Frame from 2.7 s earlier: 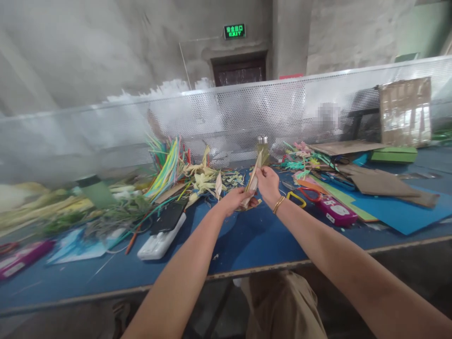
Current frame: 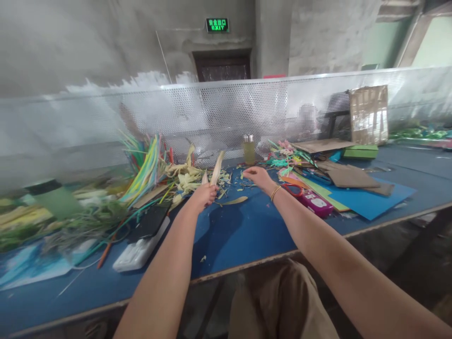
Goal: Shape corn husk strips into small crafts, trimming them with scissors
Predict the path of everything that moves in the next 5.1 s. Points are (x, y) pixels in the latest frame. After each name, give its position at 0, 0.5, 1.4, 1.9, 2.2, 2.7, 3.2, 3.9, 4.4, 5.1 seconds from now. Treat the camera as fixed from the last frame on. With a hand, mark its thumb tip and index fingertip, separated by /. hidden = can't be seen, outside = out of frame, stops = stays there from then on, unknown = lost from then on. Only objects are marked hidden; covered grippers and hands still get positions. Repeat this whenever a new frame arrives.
bunch of pale corn husk strips: (216, 171) (197, 167) (180, 166) (204, 166) (233, 172) (237, 178) (237, 182) (233, 184) (224, 174) (211, 167)
small loose corn husk piece: (236, 201) (241, 185) hidden hidden hidden hidden hidden hidden hidden hidden
left hand: (218, 189)/(217, 190) (209, 179)/(207, 183) (194, 177)/(194, 180) (213, 180)/(212, 183) (231, 188)/(230, 192) (236, 192)/(229, 198) (236, 192)/(230, 200) (233, 193)/(229, 201) (223, 175)/(229, 179) (219, 181)/(220, 182)
right hand: (242, 177)/(242, 176) (245, 184)/(246, 178) (215, 186)/(209, 186) (220, 176)/(220, 180) (225, 179)/(224, 183) (242, 169)/(242, 170) (241, 176)/(238, 174) (240, 170)/(243, 171) (230, 180)/(225, 183) (224, 196)/(218, 195)

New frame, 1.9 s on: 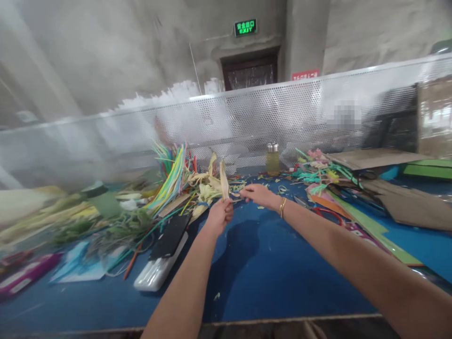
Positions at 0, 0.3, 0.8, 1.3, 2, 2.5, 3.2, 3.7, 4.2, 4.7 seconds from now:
bunch of pale corn husk strips: (224, 183) (255, 193) (258, 201) (259, 206) (254, 207) (244, 196) (231, 185) (245, 184) (259, 184) (250, 192)
left hand: (233, 199)/(231, 202) (251, 212)/(250, 216) (257, 219)/(249, 224) (257, 219)/(249, 226) (253, 219)/(249, 227) (243, 197)/(250, 202) (239, 201)/(240, 203) (240, 202)/(239, 209) (250, 208)/(253, 206) (249, 200)/(253, 201)
right hand: (240, 194)/(240, 198) (245, 200)/(244, 203) (265, 189)/(264, 191) (264, 200)/(260, 195) (263, 193)/(266, 192) (251, 205)/(245, 206) (244, 219)/(236, 217) (248, 199)/(247, 205) (249, 198)/(250, 202) (251, 202)/(252, 208)

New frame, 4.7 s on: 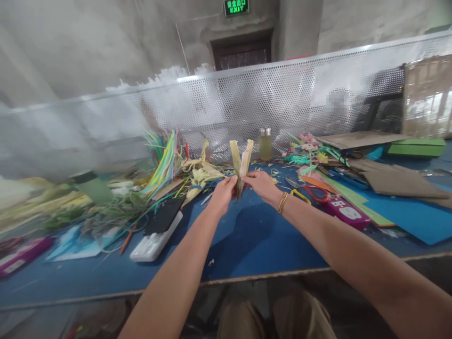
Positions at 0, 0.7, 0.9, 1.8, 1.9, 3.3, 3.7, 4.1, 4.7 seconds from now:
bunch of pale corn husk strips: (241, 169) (240, 171) (239, 173) (244, 173) (244, 173) (238, 192) stops
left hand: (240, 177)/(244, 178) (238, 179)/(242, 181) (237, 179)/(241, 180) (245, 186)/(245, 185) (245, 187)/(245, 186) (231, 178)/(232, 175) (239, 179)/(237, 179) (239, 178)/(239, 177) (244, 179)/(241, 177)
right hand: (242, 179)/(243, 185) (241, 178)/(245, 181) (241, 178)/(244, 182) (253, 163)/(255, 165) (253, 163)/(255, 165) (238, 177)/(241, 179) (237, 176)/(243, 177) (240, 173)/(245, 177) (241, 174)/(246, 176)

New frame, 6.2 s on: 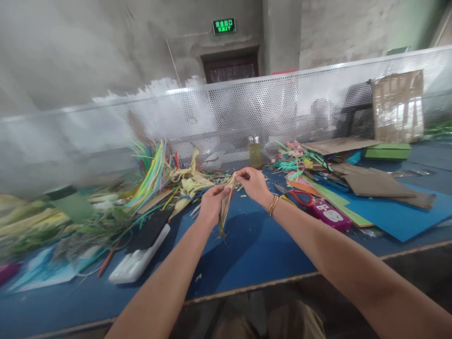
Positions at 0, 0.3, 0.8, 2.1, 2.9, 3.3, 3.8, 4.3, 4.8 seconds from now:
bunch of pale corn husk strips: (226, 201) (227, 201) (225, 201) (226, 199) (225, 199) (225, 198) (226, 198) (227, 197) (236, 198)
left hand: (233, 189)/(231, 185) (233, 189)/(232, 186) (231, 189)/(229, 186) (232, 189)/(229, 187) (231, 188)/(228, 185) (231, 188)/(228, 185) (233, 189)/(230, 186) (234, 190)/(231, 186) (242, 199)/(242, 195)

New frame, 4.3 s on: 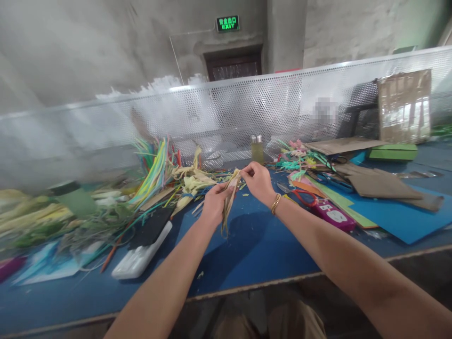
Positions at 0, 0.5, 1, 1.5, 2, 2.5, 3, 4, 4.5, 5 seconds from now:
bunch of pale corn husk strips: (230, 196) (239, 197) (246, 185) (247, 182) (250, 180) (250, 177) (235, 171) (224, 173) (226, 172) (232, 173)
left hand: (236, 188)/(234, 184) (245, 198)/(245, 194) (247, 200)/(250, 196) (248, 198)/(249, 198) (248, 195)/(246, 206) (245, 197)/(244, 203) (233, 190)/(232, 196) (231, 185)/(229, 195) (235, 188)/(233, 195) (238, 194)/(237, 198)
right hand: (243, 172)/(245, 176) (245, 171)/(243, 176) (255, 162)/(254, 168) (256, 162)/(253, 166) (259, 161)/(257, 165) (261, 157)/(258, 161) (237, 179)/(237, 182) (231, 186)/(231, 187) (230, 185)/(235, 184) (228, 186)/(233, 192)

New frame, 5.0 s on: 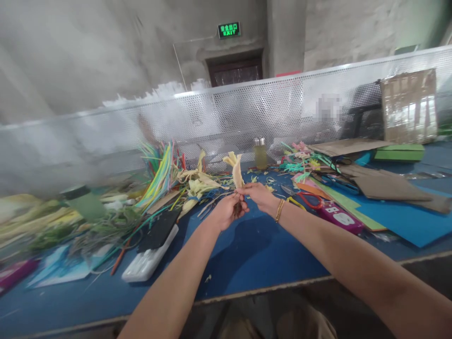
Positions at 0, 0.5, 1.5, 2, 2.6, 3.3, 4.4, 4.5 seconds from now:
bunch of pale corn husk strips: (237, 176) (240, 176) (245, 172) (259, 160) (239, 176) (222, 172) (197, 172) (195, 172)
left hand: (243, 197)/(242, 201) (238, 190)/(244, 195) (247, 194)/(248, 202) (242, 198)/(244, 197) (241, 194)/(241, 198) (229, 190)/(229, 190) (211, 186)/(212, 185) (210, 185)/(211, 185)
right hand: (234, 189)/(238, 195) (236, 187)/(241, 192) (237, 187)/(243, 192) (252, 172)/(256, 177) (233, 189)/(238, 194) (242, 180)/(243, 182) (257, 165)/(258, 166) (258, 168)/(260, 169)

